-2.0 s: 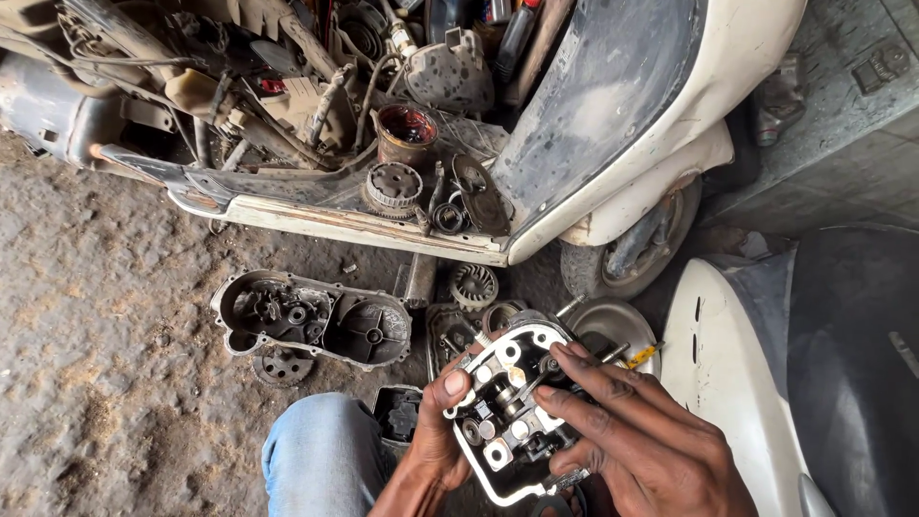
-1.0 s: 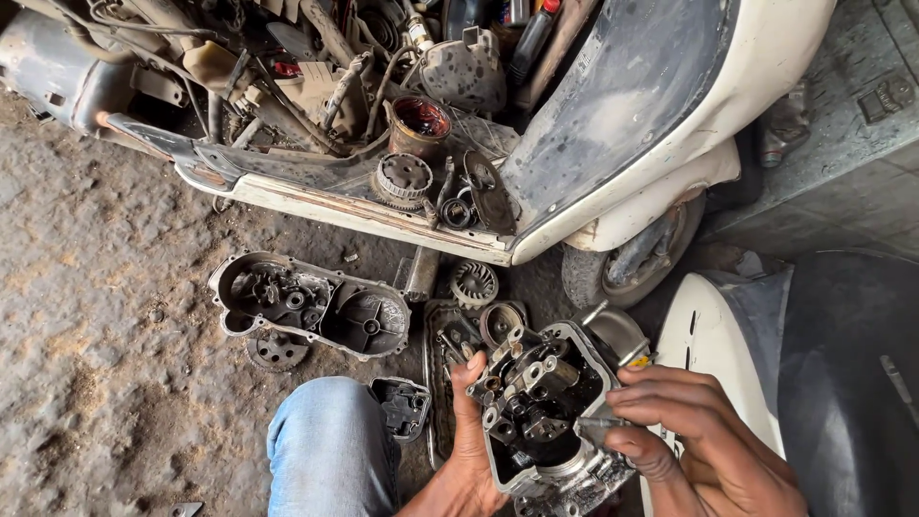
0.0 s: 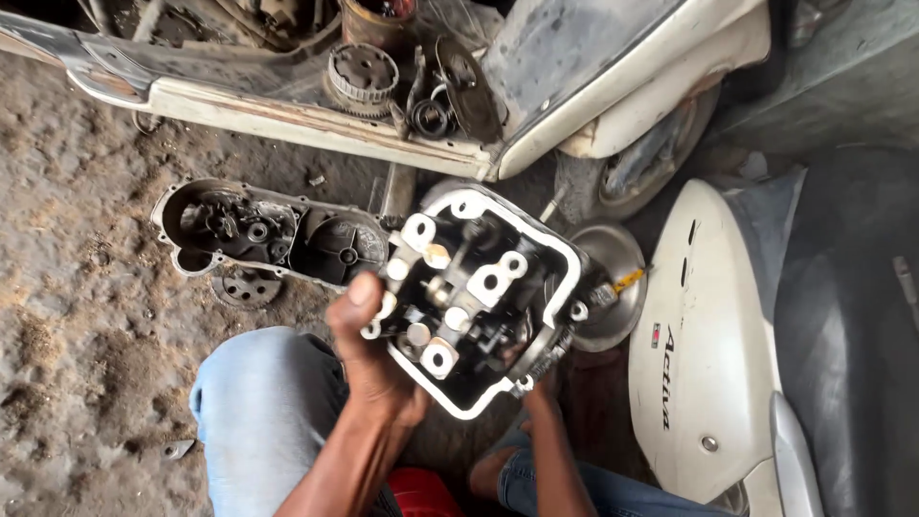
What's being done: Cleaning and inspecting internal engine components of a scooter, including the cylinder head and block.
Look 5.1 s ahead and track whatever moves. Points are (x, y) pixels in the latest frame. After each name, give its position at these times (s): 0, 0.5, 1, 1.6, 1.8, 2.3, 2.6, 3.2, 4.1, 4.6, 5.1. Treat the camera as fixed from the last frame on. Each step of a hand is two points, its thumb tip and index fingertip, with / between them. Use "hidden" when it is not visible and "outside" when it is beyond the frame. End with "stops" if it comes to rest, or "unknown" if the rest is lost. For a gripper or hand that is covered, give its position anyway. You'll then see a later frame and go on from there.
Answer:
metal cylinder head: (478, 302) (476, 274) (454, 270) (527, 351) (513, 370) (496, 354) (499, 355) (502, 357) (500, 376) stops
small metal rocker arm: hidden hidden hidden (553, 336) (597, 342) (588, 346) (583, 350) (557, 367) (561, 358) (630, 352) (632, 323)
maroon cloth rag: hidden (614, 392) (614, 392) (614, 392) (614, 392) (614, 392) (614, 392) (614, 392) (614, 392) (608, 393) (616, 366)
left hand: (375, 292)/(446, 261) (359, 271)/(418, 240) (360, 276)/(409, 252) (483, 327)/(466, 320) (485, 342)/(461, 346) (467, 343)/(448, 345) (480, 345)/(445, 341) (470, 335)/(443, 343) (554, 352)/(554, 346) (624, 337)/(628, 333) (617, 299)/(635, 302)
right hand: (548, 349)/(527, 347) (519, 355)/(500, 335) (465, 328)/(472, 315) (545, 342)/(555, 347) (588, 347)/(596, 352) (580, 348)/(582, 359) (575, 351)/(577, 363) (549, 365)/(556, 367) (590, 383)/(612, 393) (645, 399)/(639, 399) (662, 361)/(663, 332)

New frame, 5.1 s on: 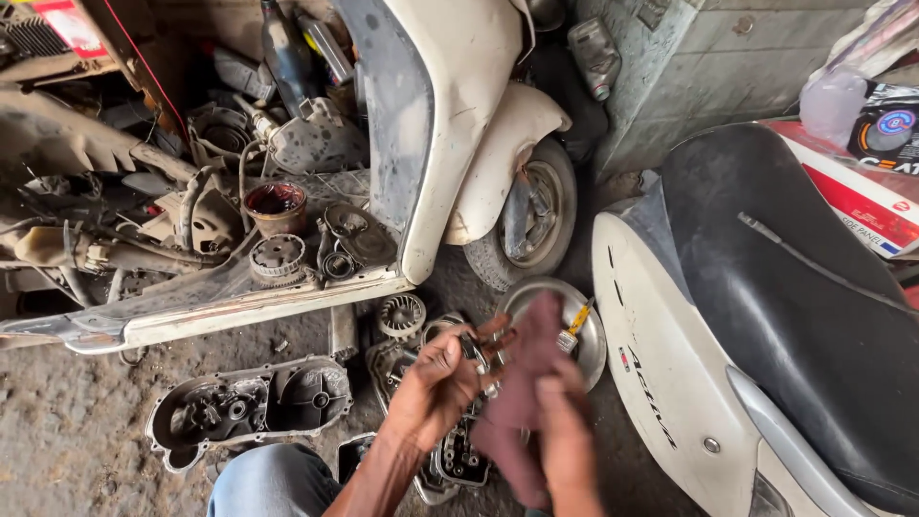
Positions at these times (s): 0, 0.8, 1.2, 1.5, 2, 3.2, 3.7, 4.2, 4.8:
small metal rocker arm: (475, 356) (475, 370) (432, 347) (441, 348) (451, 368) hidden (446, 369) (447, 382) (493, 355)
maroon cloth rag: (523, 395) (448, 343) (434, 313) (455, 286) (509, 257) (446, 406) (434, 424) (441, 431) (466, 387)
left hand: (457, 343)/(471, 340) (457, 360)/(470, 354) (432, 349)/(446, 331) (428, 341)/(441, 328) (434, 350)/(450, 343) (449, 366)/(456, 345) (447, 375)/(456, 356) (442, 382)/(455, 368) (474, 387)/(471, 381)
right hand: (548, 377)/(552, 352) (500, 315)/(499, 320) (435, 361)/(445, 331) (440, 300)/(460, 284) (540, 234)/(540, 232) (457, 365)/(465, 356) (465, 382)/(470, 369) (476, 402)/(474, 380) (505, 380)/(509, 355)

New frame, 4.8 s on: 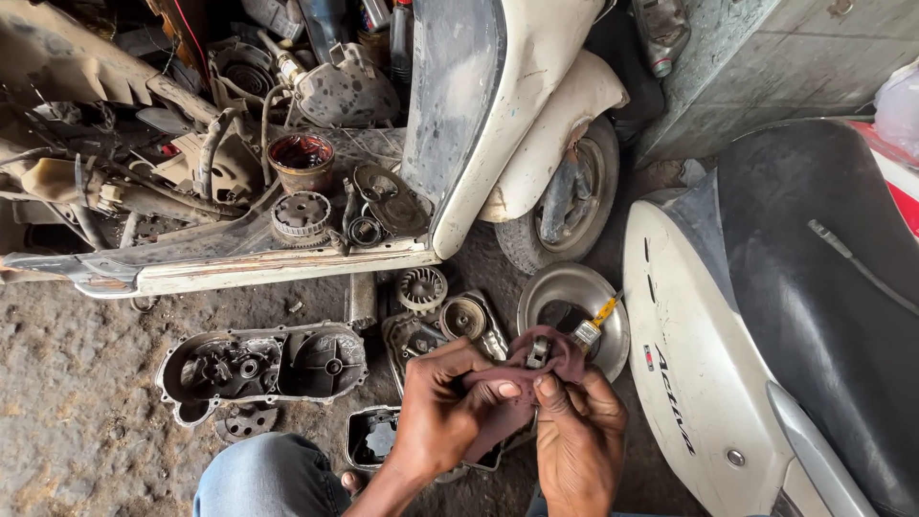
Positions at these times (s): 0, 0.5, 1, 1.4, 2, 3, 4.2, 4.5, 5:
small metal rocker arm: (538, 353) (542, 356) (526, 357) (507, 353) hidden (524, 382) (528, 395) (529, 399) (521, 415)
maroon cloth rag: (517, 395) (529, 397) (522, 420) (530, 412) (517, 374) (575, 396) (527, 379) (542, 408) (551, 411)
left hand: (518, 389)/(514, 382) (525, 393)/(509, 383) (527, 388)/(532, 356) (505, 371)/(514, 349) (509, 401)/(521, 380) (506, 409)/(498, 355) (503, 437)/(504, 368) (487, 441)/(500, 372) (520, 427)/(528, 402)
right hand: (549, 380)/(555, 353) (553, 379)/(562, 367) (544, 381)/(552, 364) (560, 392)/(569, 371) (544, 341)/(534, 323) (594, 382)/(587, 346) (546, 369)/(531, 344) (586, 371)/(572, 350) (562, 407)/(562, 362)

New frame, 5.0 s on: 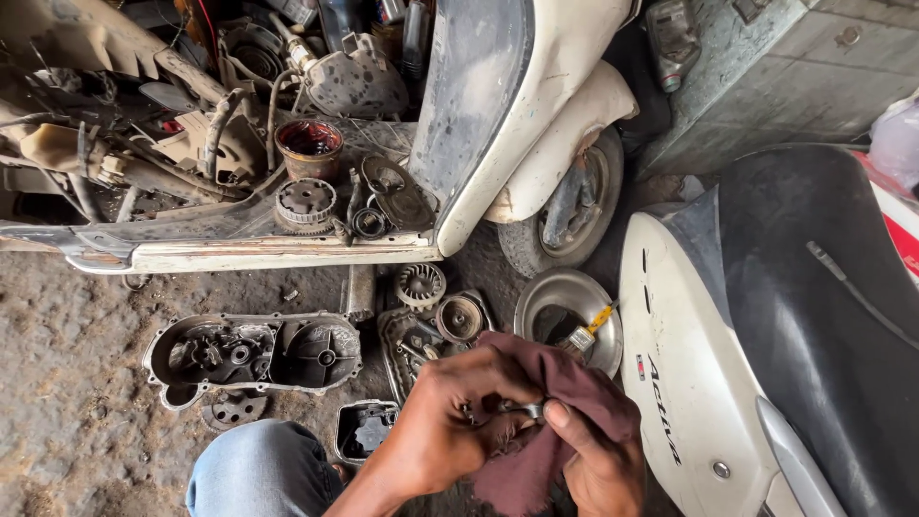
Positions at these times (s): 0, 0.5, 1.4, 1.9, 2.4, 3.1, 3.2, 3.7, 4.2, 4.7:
metal cylinder head: hidden hidden hidden hidden hidden hidden hidden hidden (484, 394) (457, 400)
small metal rocker arm: (523, 411) (520, 376) (512, 404) (519, 407) (521, 412) (558, 429) (549, 421) (504, 382) (467, 313) (422, 297)
maroon cloth rag: (549, 409) (540, 415) (519, 391) (539, 383) (548, 387) (562, 405) (554, 401) (576, 424) (524, 498) (528, 460)
left hand: (521, 423)/(531, 398) (530, 408)/(529, 382) (525, 422)/(519, 396) (530, 427)/(530, 395) (527, 424)/(528, 402) (541, 436)/(543, 419) (538, 433)/(541, 413) (512, 382)/(522, 374) (456, 305)/(467, 323) (397, 295)/(430, 304)
right hand: (561, 405)/(560, 362) (542, 410)/(545, 355) (542, 384)/(536, 363) (544, 375)/(548, 348) (558, 409)/(563, 389) (595, 423)/(549, 383) (587, 421)/(558, 384) (583, 382)/(580, 372) (507, 458)/(526, 437) (446, 450)/(459, 369)

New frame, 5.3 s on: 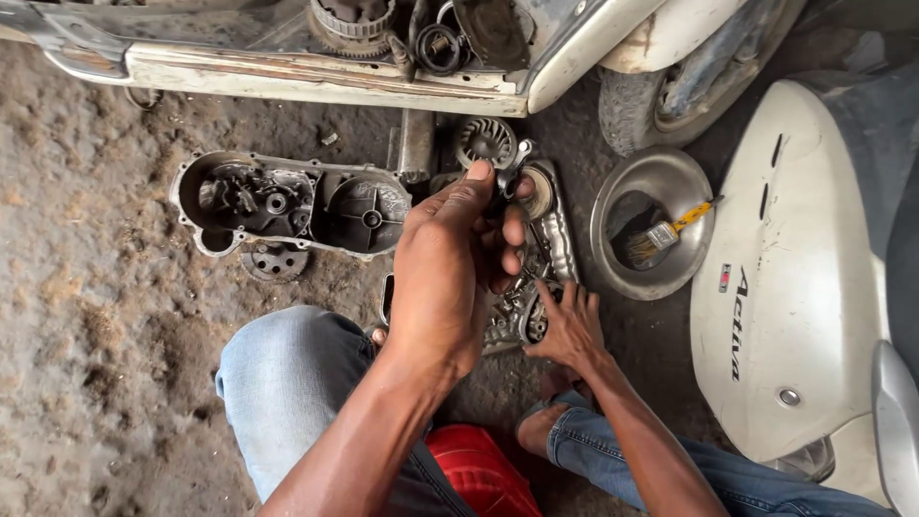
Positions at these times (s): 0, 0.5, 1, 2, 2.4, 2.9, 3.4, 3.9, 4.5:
small metal rocker arm: (508, 175) (498, 194) (478, 198) (610, 307) (600, 314) hidden hidden hidden hidden
maroon cloth rag: (563, 382) (563, 382) (563, 382) (563, 382) (563, 382) (572, 372) (724, 338) (612, 309) (637, 323)
short steel rocker shaft pin: hidden hidden hidden (647, 310) (653, 324) (654, 323) (662, 344) (611, 335) (632, 346)
left hand: (474, 172)/(522, 193) (462, 182)/(504, 189) (445, 187)/(485, 196) (655, 361)/(667, 281) (645, 361)/(654, 293) (646, 361)/(655, 289) (631, 387)/(674, 314) (576, 388)/(619, 323) (616, 398)/(653, 311)
right hand: (523, 357)/(540, 279) (535, 357)/(536, 280) (478, 307)/(481, 305) (655, 297)/(626, 281) (609, 321)/(610, 326) (607, 335)/(611, 343) (764, 353)/(745, 301) (610, 348)/(608, 336) (653, 326)/(620, 280)

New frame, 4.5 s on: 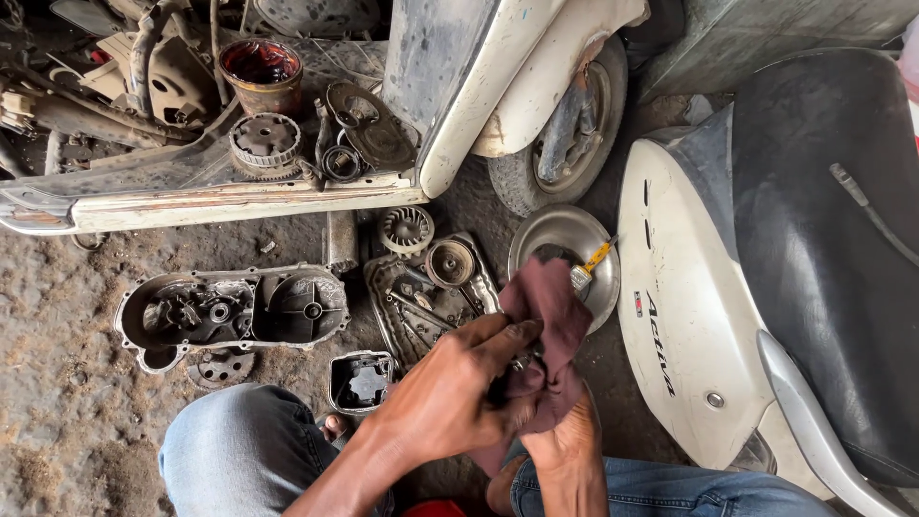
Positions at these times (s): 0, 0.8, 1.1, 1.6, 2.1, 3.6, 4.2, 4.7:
small metal rocker arm: hidden (489, 359) (484, 352) (477, 342) (471, 333) hidden (490, 355) (495, 357)
maroon cloth rag: (546, 345) (547, 361) (579, 350) (552, 350) (526, 370) (431, 344) stops
short steel rocker shaft pin: (523, 359) (528, 341) (533, 345) (524, 334) (516, 323) (546, 357) (520, 352) (523, 351)
left hand: (518, 405)/(533, 328) (542, 365)/(533, 356) (519, 365)/(524, 348) (491, 394)/(522, 354) (507, 345)/(512, 362) (483, 340)/(482, 338) (489, 354)/(486, 350) (487, 372)/(489, 353)
right hand: (556, 344)/(526, 312) (557, 357)/(538, 332) (574, 360)/(569, 322) (557, 352)/(555, 312) (532, 360)/(528, 306) (544, 341)/(535, 337) (506, 359)/(507, 352) (508, 355)/(506, 350)

